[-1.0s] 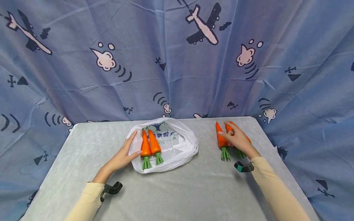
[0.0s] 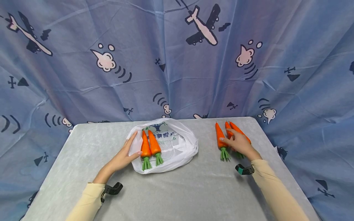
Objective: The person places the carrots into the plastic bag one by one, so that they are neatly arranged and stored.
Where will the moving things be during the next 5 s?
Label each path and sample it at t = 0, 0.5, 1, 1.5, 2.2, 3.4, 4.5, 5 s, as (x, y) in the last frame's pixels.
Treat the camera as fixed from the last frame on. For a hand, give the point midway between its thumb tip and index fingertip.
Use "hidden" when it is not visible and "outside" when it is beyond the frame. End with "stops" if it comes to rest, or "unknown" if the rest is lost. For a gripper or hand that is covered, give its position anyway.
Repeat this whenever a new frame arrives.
orange carrot with green top: (221, 140) (221, 140) (220, 139) (219, 140) (219, 139) (215, 137) (203, 136) (195, 139)
right hand: (229, 134) (228, 134) (225, 136) (224, 136) (224, 137) (219, 135) (207, 134) (200, 138)

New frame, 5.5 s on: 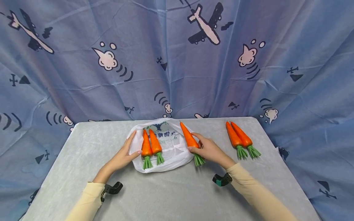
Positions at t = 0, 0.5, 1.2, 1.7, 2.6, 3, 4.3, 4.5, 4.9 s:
orange carrot with green top: (191, 142) (186, 146) (180, 146) (176, 144) (171, 142) (169, 141) (164, 139) stops
right hand: (195, 140) (190, 143) (184, 144) (180, 143) (174, 139) (173, 138) (168, 136) stops

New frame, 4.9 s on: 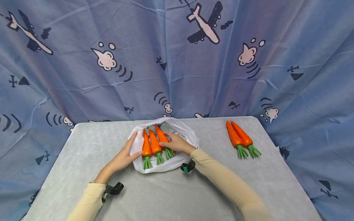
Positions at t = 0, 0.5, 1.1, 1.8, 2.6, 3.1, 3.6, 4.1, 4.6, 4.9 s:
right hand: (168, 137) (168, 139) (168, 141) (167, 141) (167, 142) (168, 141) (171, 138) (174, 142) (179, 139) (184, 136)

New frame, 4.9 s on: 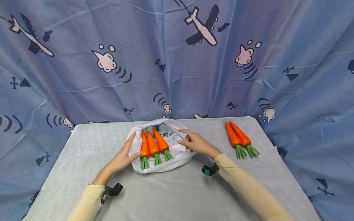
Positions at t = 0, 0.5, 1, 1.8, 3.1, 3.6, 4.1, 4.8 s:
right hand: (183, 136) (196, 132) (211, 129) (230, 128) (239, 132) (238, 133) (235, 133) (234, 135)

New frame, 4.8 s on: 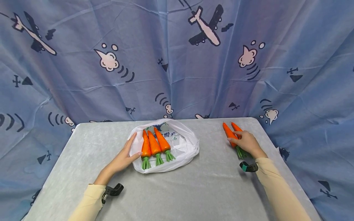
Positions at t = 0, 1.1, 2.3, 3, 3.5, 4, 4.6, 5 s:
orange carrot with green top: (232, 138) (228, 139) (226, 138) (220, 137) (211, 138) (204, 141) (196, 143) (191, 145)
right hand: (236, 136) (233, 136) (231, 135) (224, 135) (215, 136) (207, 139) (199, 141) (194, 143)

